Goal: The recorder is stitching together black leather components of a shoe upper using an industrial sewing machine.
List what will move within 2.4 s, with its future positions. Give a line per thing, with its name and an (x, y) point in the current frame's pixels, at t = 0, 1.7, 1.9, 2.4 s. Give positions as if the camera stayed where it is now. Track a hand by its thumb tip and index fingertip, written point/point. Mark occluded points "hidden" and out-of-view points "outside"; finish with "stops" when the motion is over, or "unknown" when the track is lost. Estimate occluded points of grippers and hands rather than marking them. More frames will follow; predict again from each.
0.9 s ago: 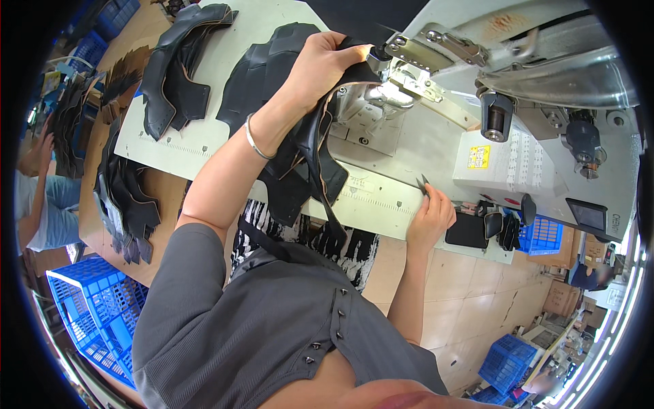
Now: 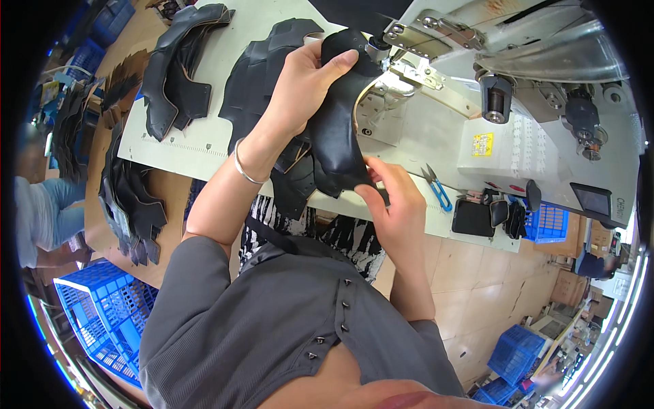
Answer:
black leather shoe upper piece: (336, 118) (382, 131) (381, 131) (378, 124)
left hand: (355, 54)/(355, 60) (361, 67)/(357, 75) (363, 61)/(364, 66) (360, 129)/(373, 140)
right hand: (363, 186)/(372, 169) (423, 174)/(420, 153) (418, 170)/(417, 149) (401, 164)/(405, 144)

